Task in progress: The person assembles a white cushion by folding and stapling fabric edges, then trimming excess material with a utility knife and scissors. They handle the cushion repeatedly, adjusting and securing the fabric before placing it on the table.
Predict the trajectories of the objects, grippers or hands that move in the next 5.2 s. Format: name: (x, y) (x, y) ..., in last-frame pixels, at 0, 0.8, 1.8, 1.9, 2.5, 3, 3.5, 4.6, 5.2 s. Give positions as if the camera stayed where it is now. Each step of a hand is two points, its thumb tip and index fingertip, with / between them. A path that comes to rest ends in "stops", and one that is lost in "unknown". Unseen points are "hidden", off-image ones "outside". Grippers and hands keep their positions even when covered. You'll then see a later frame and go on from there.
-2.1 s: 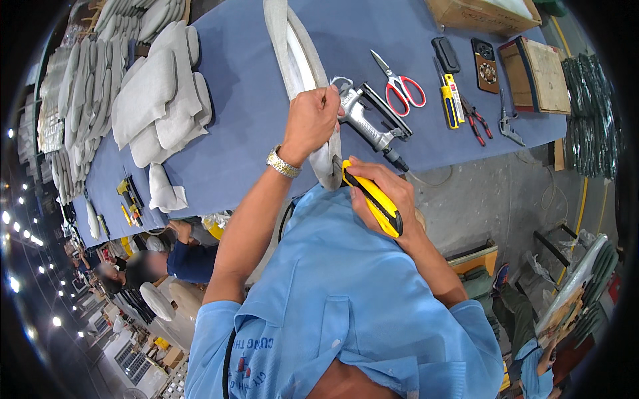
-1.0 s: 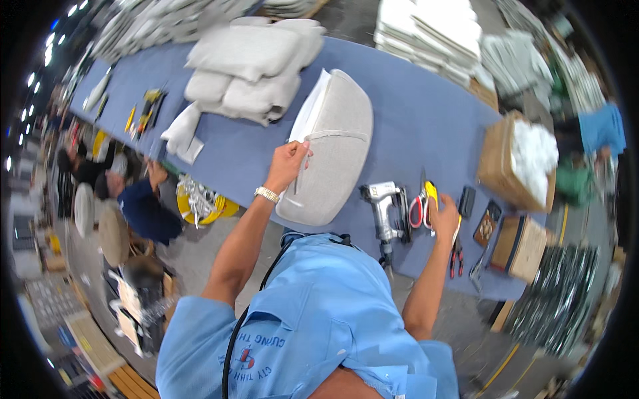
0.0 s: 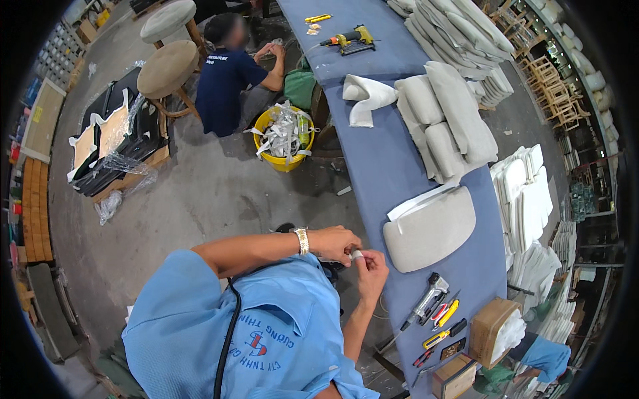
thin grey fabric strip: (354, 253) (341, 180) hidden hidden hidden hidden hidden hidden hidden
left hand: (348, 265)/(356, 252) (361, 179)/(366, 165) (527, 397)/(535, 387) outside/(539, 395) (522, 384)/(536, 380) (537, 371)/(547, 373) (508, 341)/(534, 340) (380, 212)/(374, 212) (427, 218)/(419, 233)
right hand: (358, 257)/(361, 253) (314, 302)/(323, 301) (413, 296)/(425, 294) (414, 296)/(426, 294) (414, 298)/(426, 299) (413, 298)/(425, 298) (414, 301)/(427, 301) (427, 265)/(427, 263) (451, 260)/(440, 251)

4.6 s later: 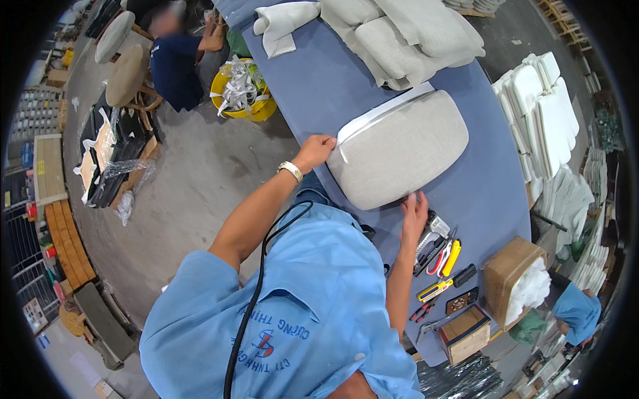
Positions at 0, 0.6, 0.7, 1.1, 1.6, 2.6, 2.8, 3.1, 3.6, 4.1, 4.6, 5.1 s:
light grey fabric cushion: (399, 149) (418, 159) (420, 161) (413, 156) (414, 156) (428, 185) (419, 189) (410, 189) (426, 181) (426, 179) (423, 175) (427, 174)
left hand: (336, 139)/(334, 141) (373, 136)/(376, 157) (376, 136)/(380, 159) (376, 153)/(380, 156) (373, 182)/(379, 148) (344, 223)/(372, 186) (350, 232)/(376, 187) (349, 227)/(370, 185) (348, 211)/(366, 175) (347, 215)/(369, 177) (324, 198)/(360, 181) (342, 196)/(348, 191)
right hand: (413, 196)/(416, 194) (442, 189)/(430, 177) (443, 190)/(431, 178) (433, 186)/(421, 174) (409, 186)/(393, 180) (460, 198)/(441, 199) (423, 201)/(405, 217) (373, 205)/(365, 223) (378, 189)/(360, 207) (424, 217)/(421, 216) (420, 287)/(428, 290) (430, 267)/(443, 260)

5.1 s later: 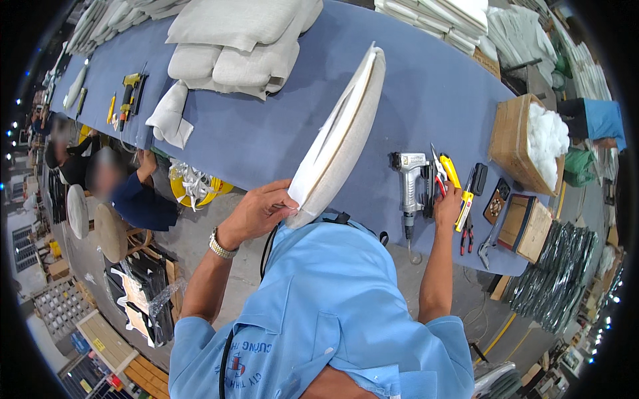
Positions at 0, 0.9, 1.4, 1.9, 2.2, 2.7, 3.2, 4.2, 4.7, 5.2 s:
light grey fabric cushion: (339, 138) (327, 153) (328, 154) (325, 157) (324, 157) (325, 157) (319, 155) (320, 158) (313, 154) (314, 149)
red and white handled scissors: (439, 172) (457, 189) (332, 206) (323, 198) (328, 194) (333, 186) (327, 183) (335, 187) (336, 178) (334, 184)
left hand: (291, 213)/(292, 206) (310, 205)/(305, 199) (314, 202)/(304, 198) (321, 201)/(307, 199) (324, 200)/(309, 199) (313, 195)/(304, 196) (306, 192)/(301, 197) (305, 191)/(303, 196) (286, 191)/(282, 201) (296, 196)/(292, 202)
right hand: (443, 196)/(450, 181) (460, 204)/(460, 175) (373, 217)/(367, 180) (362, 210)/(355, 174) (365, 203)/(352, 176) (366, 189)/(351, 171) (352, 194)/(339, 168) (351, 202)/(338, 178) (348, 199)/(333, 170) (342, 200)/(327, 177)

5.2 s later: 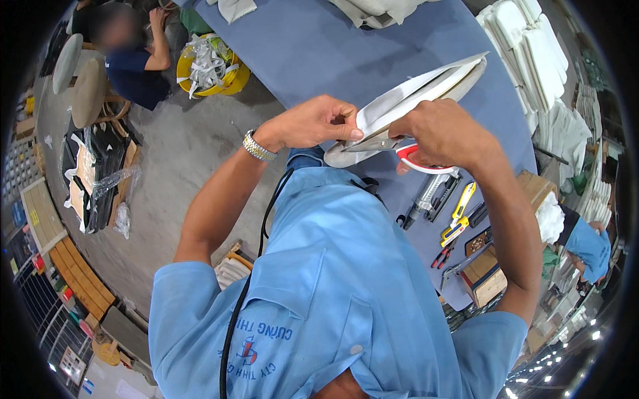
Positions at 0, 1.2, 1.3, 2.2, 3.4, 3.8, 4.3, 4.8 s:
light grey fabric cushion: (409, 106) (400, 123) (403, 125) (414, 139) (377, 111) (380, 105) (398, 111) (392, 105)
red and white handled scissors: (399, 148) (467, 178) stops
left hand: (362, 136)/(348, 140) (297, 142)/(329, 111) (303, 145)/(334, 112) (462, 134)/(456, 126) (378, 49)/(374, 47) (290, 76)/(304, 77) (305, 63)/(310, 64) (303, 47)/(306, 60)
right hand: (405, 168)/(398, 137) (457, 144)/(476, 119) (460, 141)/(470, 124) (467, 127)/(461, 127) (474, 103)/(470, 109) (388, 98)/(374, 66) (311, 66)/(327, 69) (322, 69)/(312, 50)

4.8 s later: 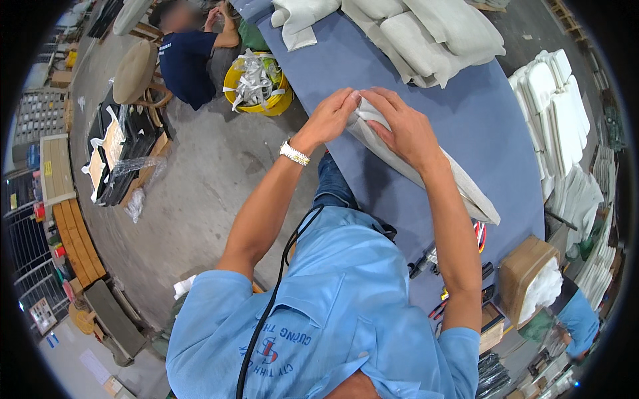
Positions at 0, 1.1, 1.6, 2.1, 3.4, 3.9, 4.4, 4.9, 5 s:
light grey fabric cushion: (424, 165) (417, 182) (415, 182) (419, 179) (411, 181) (415, 181) (414, 155) stops
left hand: (357, 95)/(356, 106) (350, 130)/(347, 117) (330, 135)/(330, 126) (333, 135)/(328, 124) (325, 139)/(324, 126) (329, 133)/(325, 126) (350, 99)/(359, 93) (355, 98)/(363, 96) (354, 98)/(362, 97)
right hand: (371, 120)/(366, 101) (356, 132)/(360, 120) (341, 134)/(346, 124) (342, 133)/(346, 120) (329, 139)/(342, 132) (336, 137)/(345, 130) (372, 108)/(367, 93) stops

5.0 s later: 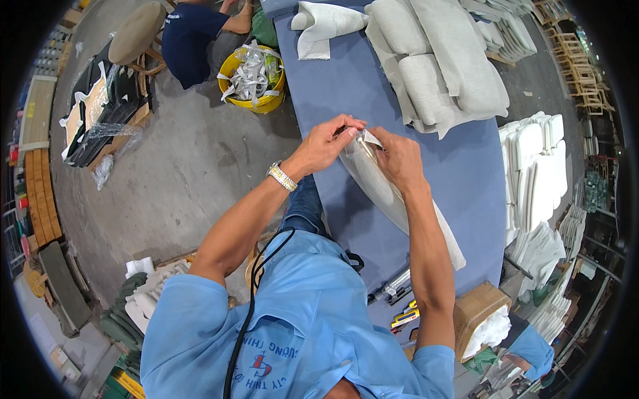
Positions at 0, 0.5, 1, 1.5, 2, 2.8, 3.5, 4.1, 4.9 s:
light grey fabric cushion: (399, 199) (390, 215) (398, 216) (395, 214) (393, 218) (392, 220) (390, 230) (367, 219) (361, 172)
left hand: (355, 131)/(362, 130) (334, 160)/(327, 149) (334, 156)/(324, 149) (325, 155)/(329, 135) (316, 162)/(321, 128) (311, 159)/(320, 134) (330, 190)/(326, 163) (313, 174)/(334, 156) (289, 242)/(291, 237)
right hand: (371, 145)/(368, 131) (337, 154)/(343, 154) (344, 161)/(350, 151) (335, 154)/(340, 145) (323, 163)/(330, 156) (323, 163)/(325, 151) (335, 189)/(345, 170) (410, 278)/(421, 275) (400, 258)/(392, 248)

